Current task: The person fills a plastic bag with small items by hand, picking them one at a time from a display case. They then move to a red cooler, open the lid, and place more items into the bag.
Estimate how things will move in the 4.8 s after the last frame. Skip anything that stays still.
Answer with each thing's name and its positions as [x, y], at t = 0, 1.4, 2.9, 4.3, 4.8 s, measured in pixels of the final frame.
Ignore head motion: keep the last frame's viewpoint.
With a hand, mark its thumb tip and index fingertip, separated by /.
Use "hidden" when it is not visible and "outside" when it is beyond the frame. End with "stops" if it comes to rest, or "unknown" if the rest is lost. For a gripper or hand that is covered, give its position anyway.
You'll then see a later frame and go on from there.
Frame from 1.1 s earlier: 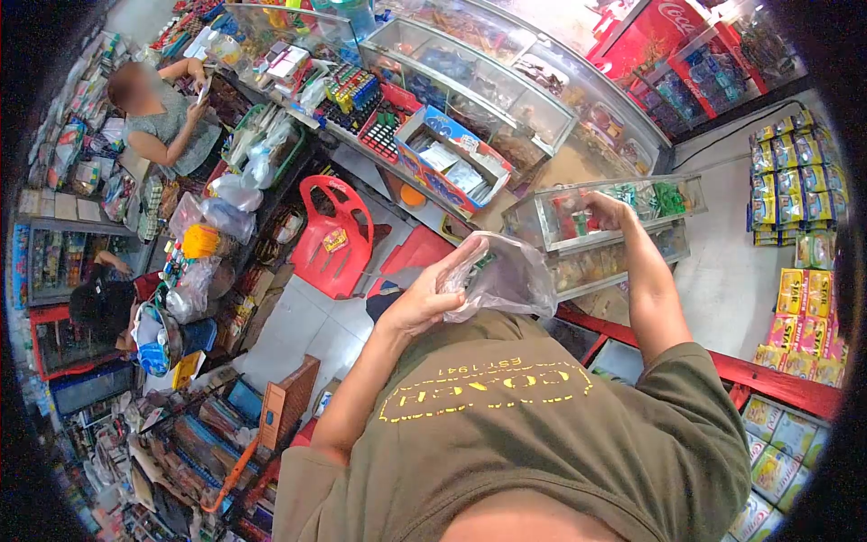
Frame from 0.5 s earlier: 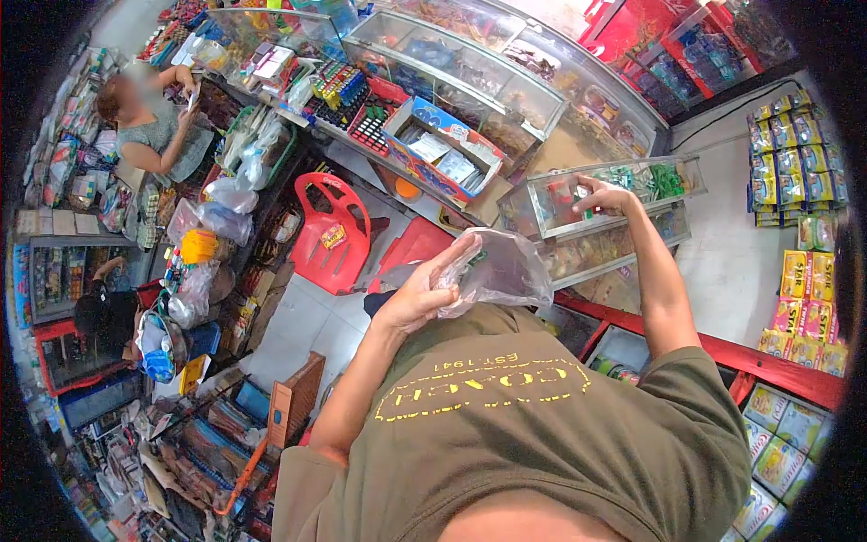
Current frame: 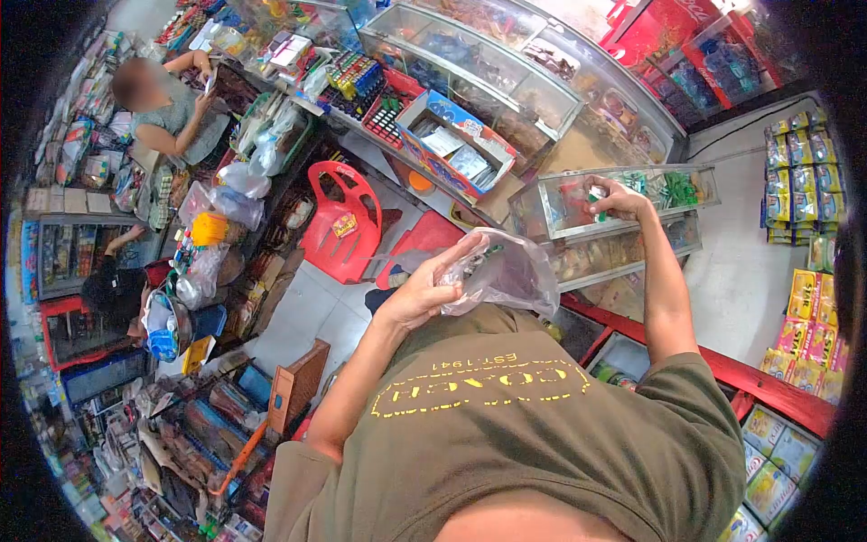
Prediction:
clear plastic bag: [504, 274] [503, 244] [441, 267] [417, 310] [423, 329]
handful of green, white and red wrapped candies: [597, 202] [619, 189] hidden hidden hidden
small orange-red wrapped candy: hidden hidden hidden [459, 271] [454, 344]
left hand: [470, 293]/[479, 234] [463, 272]/[467, 204] [400, 263]/[428, 238] [400, 343]/[422, 321] [406, 334]/[426, 311]
right hand: [593, 211]/[583, 191] [616, 210]/[621, 186] [472, 319]/[490, 298] [455, 272]/[456, 268] [455, 347]/[458, 339]

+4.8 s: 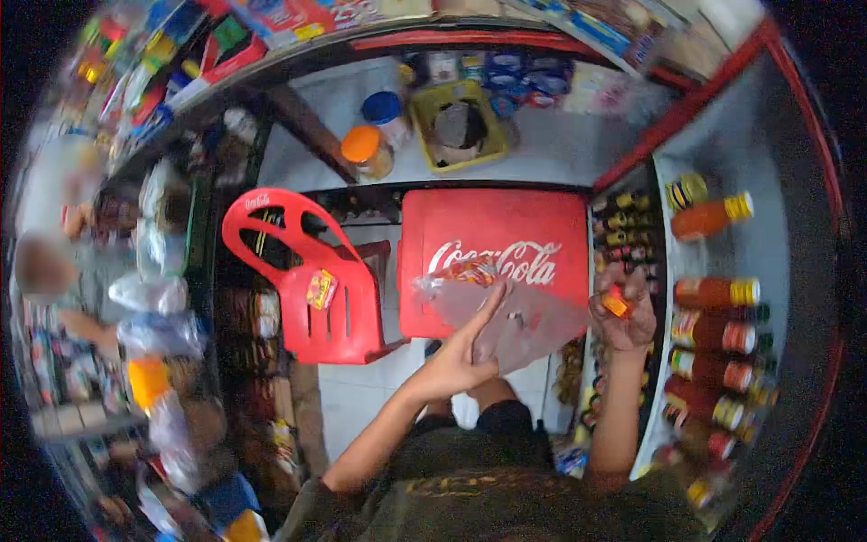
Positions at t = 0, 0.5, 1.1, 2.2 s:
clear plastic bag: [526, 325] [417, 374] [415, 327] [327, 412]
left hand: [492, 367]/[501, 285] [403, 383]/[412, 305] [366, 317]/[348, 241] [432, 503]/[434, 500]
right hand: [624, 305]/[618, 282] [500, 317]/[530, 267] [543, 255]/[546, 236] [297, 455]/[286, 446]

